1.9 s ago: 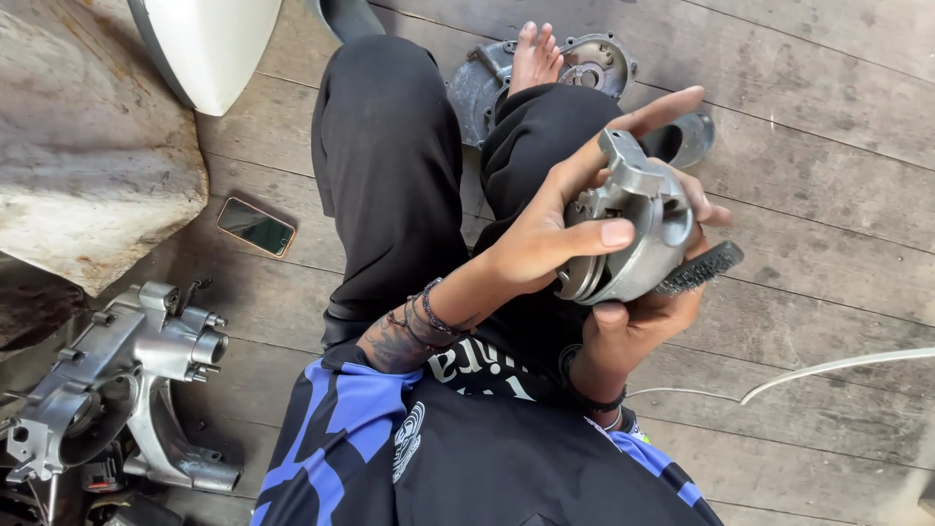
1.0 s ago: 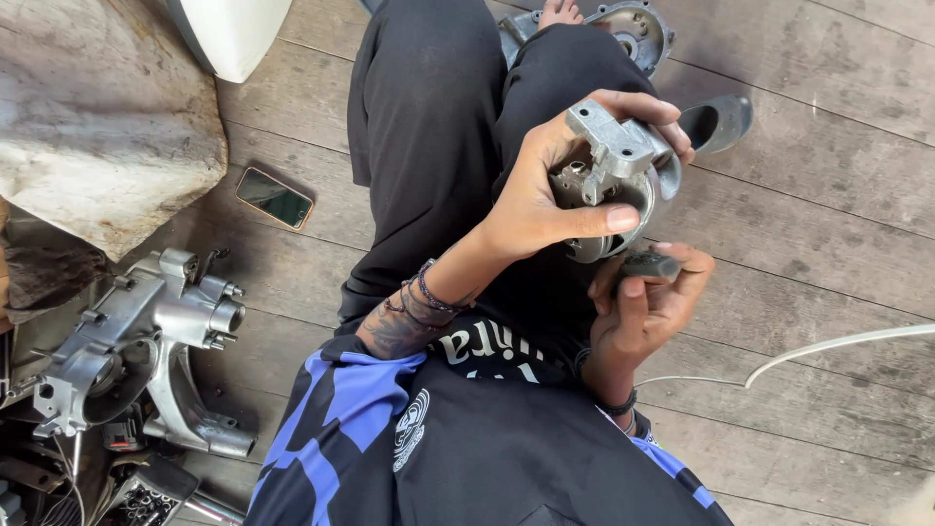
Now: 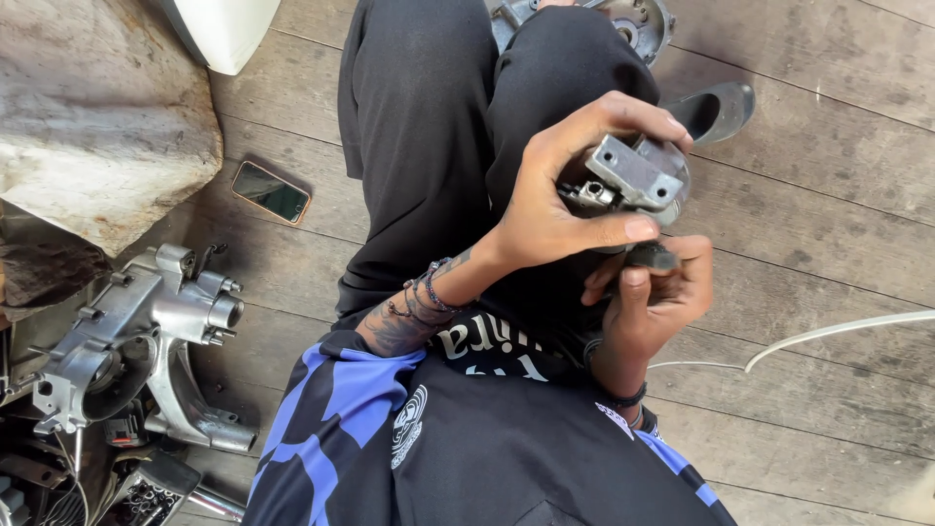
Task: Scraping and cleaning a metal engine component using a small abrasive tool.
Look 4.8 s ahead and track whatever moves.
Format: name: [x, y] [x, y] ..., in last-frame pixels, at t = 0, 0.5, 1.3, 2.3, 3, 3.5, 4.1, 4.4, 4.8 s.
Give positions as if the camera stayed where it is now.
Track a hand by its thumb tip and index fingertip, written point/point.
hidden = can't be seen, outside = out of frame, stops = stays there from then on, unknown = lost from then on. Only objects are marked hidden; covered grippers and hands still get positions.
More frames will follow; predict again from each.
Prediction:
silver metal engine component: [625, 181] [646, 208] [639, 213] [626, 213] [614, 188] [615, 188] [626, 209] [607, 215] [628, 225]
dark abrasive stick: [649, 257] [668, 257] [686, 247] [669, 246] [631, 248] [688, 233] [721, 226] [721, 237] [659, 284]
left hand: [657, 219]/[674, 138] [686, 254]/[692, 172] [682, 264]/[672, 181] [656, 259]/[661, 178] [639, 213]/[645, 153] [614, 162]/[639, 121] [587, 322]/[643, 83] [554, 319]/[642, 114] [624, 323]/[678, 155]
right hand: [639, 266]/[646, 262] [658, 259]/[652, 261] [657, 258]/[652, 261] [649, 246]/[646, 261] [635, 257]/[648, 264] [630, 251]/[642, 196] [681, 267]/[658, 214] [703, 253]/[730, 214] [655, 292]/[662, 282]

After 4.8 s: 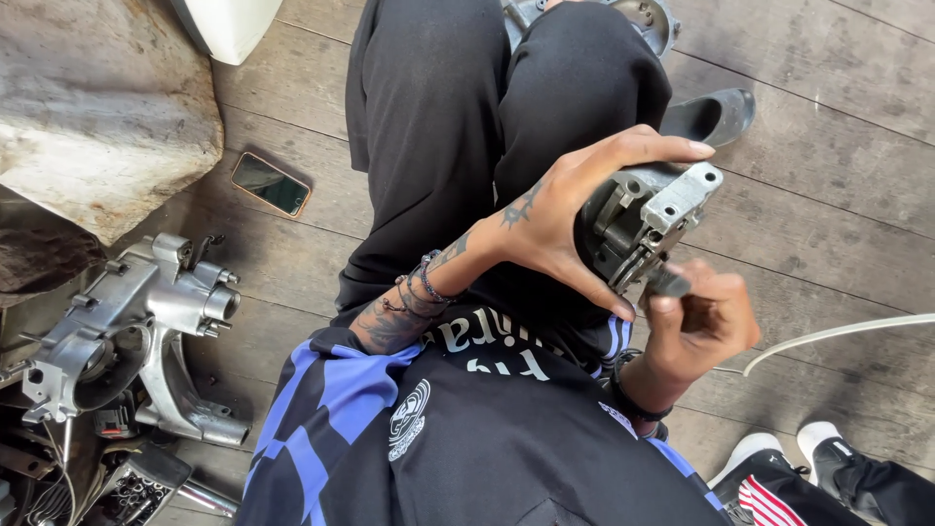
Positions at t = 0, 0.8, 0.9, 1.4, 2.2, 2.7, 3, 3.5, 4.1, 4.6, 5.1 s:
dark abrasive stick: [668, 283] [685, 260] [662, 292] [679, 265] [690, 269] [700, 256] [704, 254] [688, 267] [681, 270] [710, 252] [661, 283]
left hand: [635, 320]/[695, 153] [637, 330]/[695, 159] [621, 334]/[686, 163] [625, 340]/[695, 162] [625, 342]/[696, 170] [636, 340]/[699, 166] [636, 340]/[698, 169] [633, 341]/[699, 166] [637, 338]/[692, 170] [644, 337]/[696, 172] [623, 340]/[689, 167]
right hand: [664, 291]/[671, 282] [688, 263]/[690, 282] [657, 295]/[664, 285] [679, 274]/[680, 276] [692, 277]/[697, 283] [702, 273]/[703, 281] [706, 271]/[707, 280] [692, 279]/[694, 287] [686, 283]/[685, 290] [710, 264]/[710, 273] [660, 296]/[664, 290]

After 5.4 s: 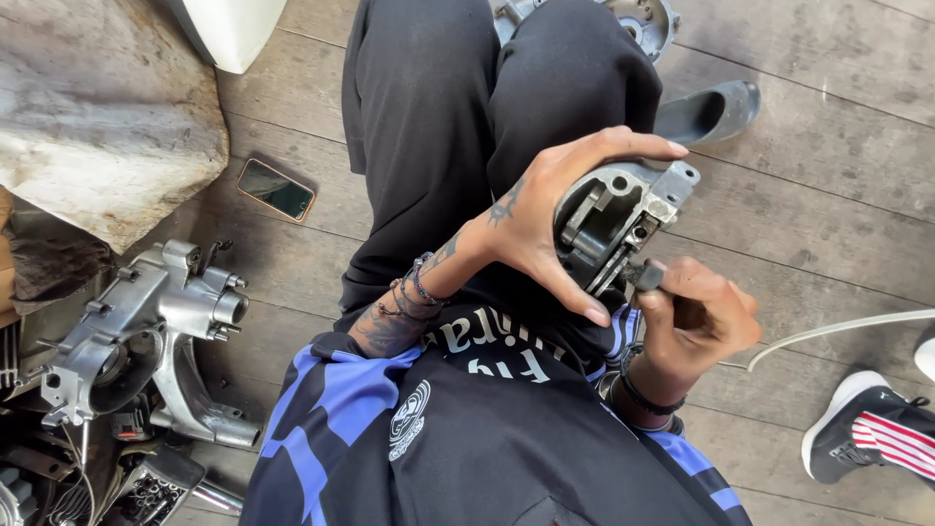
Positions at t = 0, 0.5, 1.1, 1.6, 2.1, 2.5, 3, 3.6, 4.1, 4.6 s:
silver metal engine component: [621, 222] [626, 216] [612, 202] [605, 196] [616, 203] [617, 202] [629, 201] [630, 197] [629, 199] [609, 197]
dark abrasive stick: [647, 275] [669, 250] [661, 245] [632, 270] [650, 290] [633, 289] [649, 278] [660, 271] stops
left hand: [607, 331]/[669, 152] [618, 327]/[672, 146] [609, 311]/[655, 124] [597, 305]/[636, 114] [592, 323]/[656, 128] [598, 320]/[659, 127] [611, 319]/[669, 128] [616, 317]/[669, 124] [613, 319]/[670, 127] [587, 313]/[643, 116]
right hand: [648, 284]/[653, 281] [675, 256]/[672, 264] [665, 257]/[672, 264] [633, 280]/[639, 273] [654, 297]/[654, 287] [638, 300]/[647, 296] [654, 287]/[660, 296] [661, 278]/[671, 296] [665, 275]/[673, 292] [667, 282]/[672, 283]

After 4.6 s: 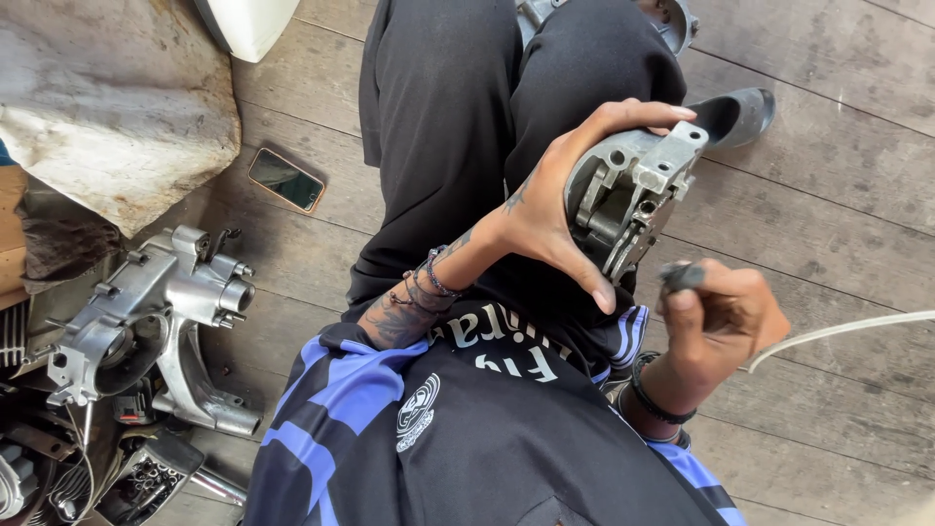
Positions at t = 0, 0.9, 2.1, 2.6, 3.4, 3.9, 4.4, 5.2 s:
silver metal engine component: [633, 196] [620, 194] [664, 161] [649, 188] [641, 201] [649, 201] stops
dark abrasive stick: [681, 276] [659, 238] [695, 271] [695, 243] [678, 230] [686, 229] stops
left hand: [604, 312]/[671, 115] [601, 303]/[667, 119] [640, 169]/[654, 58] [663, 278]/[634, 166] [678, 287]/[665, 141] [692, 279]/[666, 164] [693, 280]/[672, 166] [685, 287]/[666, 175]
right hand: [685, 285]/[689, 286] [661, 254]/[669, 258] [679, 279]/[714, 277] [680, 257]/[672, 264] [682, 251]/[670, 247] [685, 256]/[681, 244] [691, 257]/[682, 250] [695, 257]/[683, 248]

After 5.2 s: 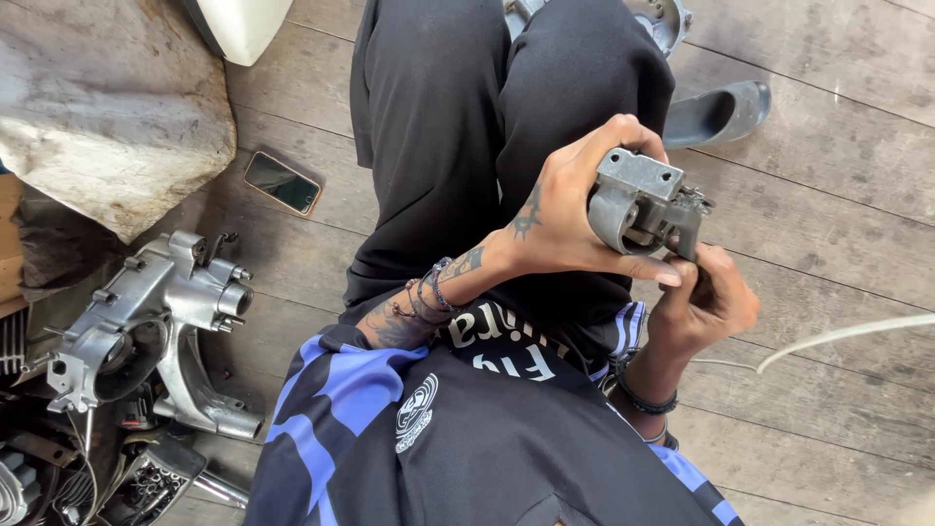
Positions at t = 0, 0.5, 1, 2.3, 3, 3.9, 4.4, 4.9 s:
silver metal engine component: [643, 200] [631, 196] [621, 225] [637, 207] stops
dark abrasive stick: [684, 229] [691, 257] [669, 253] [660, 240] stops
left hand: [677, 283]/[656, 171] [662, 279]/[641, 161] [666, 264]/[645, 196] [621, 210]/[635, 199] [627, 201]/[643, 201] [628, 195]/[651, 201] stops
right hand: [689, 252]/[677, 244] [707, 274]/[679, 259] [681, 259]/[665, 251] [670, 242]/[667, 210] [660, 252]/[661, 218] [676, 231]/[667, 204] [678, 222]/[664, 207] [681, 217]/[666, 196]

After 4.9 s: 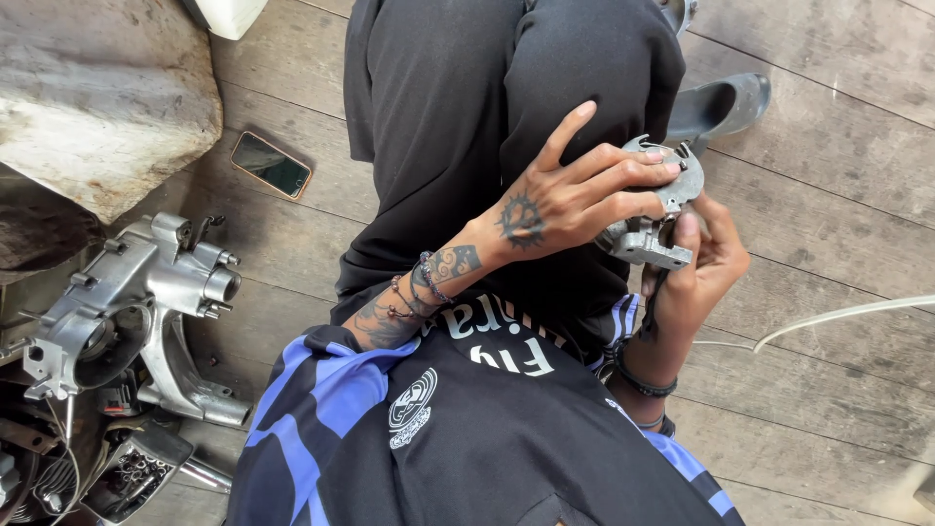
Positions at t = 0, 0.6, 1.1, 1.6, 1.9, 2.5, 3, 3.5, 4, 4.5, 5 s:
silver metal engine component: [653, 203] [651, 202] [622, 207] [622, 214] [623, 212] [624, 214] [623, 214] [617, 212] stops
dark abrasive stick: [669, 238] [663, 242] [661, 234] [675, 239] [692, 240] [699, 227] [714, 230] [700, 232] [701, 232] [653, 265] [662, 231]
left hand: [636, 185]/[665, 197] [638, 186]/[661, 197] [636, 243]/[633, 173] [634, 235]/[642, 179] [635, 238]/[643, 178] [632, 238]/[643, 179] [633, 238]/[642, 178] [631, 242]/[643, 171] [633, 236]/[646, 170] [630, 242]/[644, 173] [628, 244]/[642, 172]
right hand: [690, 211]/[674, 188] [677, 227]/[672, 208] [662, 267]/[665, 243] [653, 242]/[652, 242] [670, 235]/[669, 239] [686, 218]/[680, 221] [690, 218]/[684, 219] [678, 227]/[672, 227] [676, 227]/[667, 226] [673, 257]/[662, 252] [672, 237]/[672, 226]

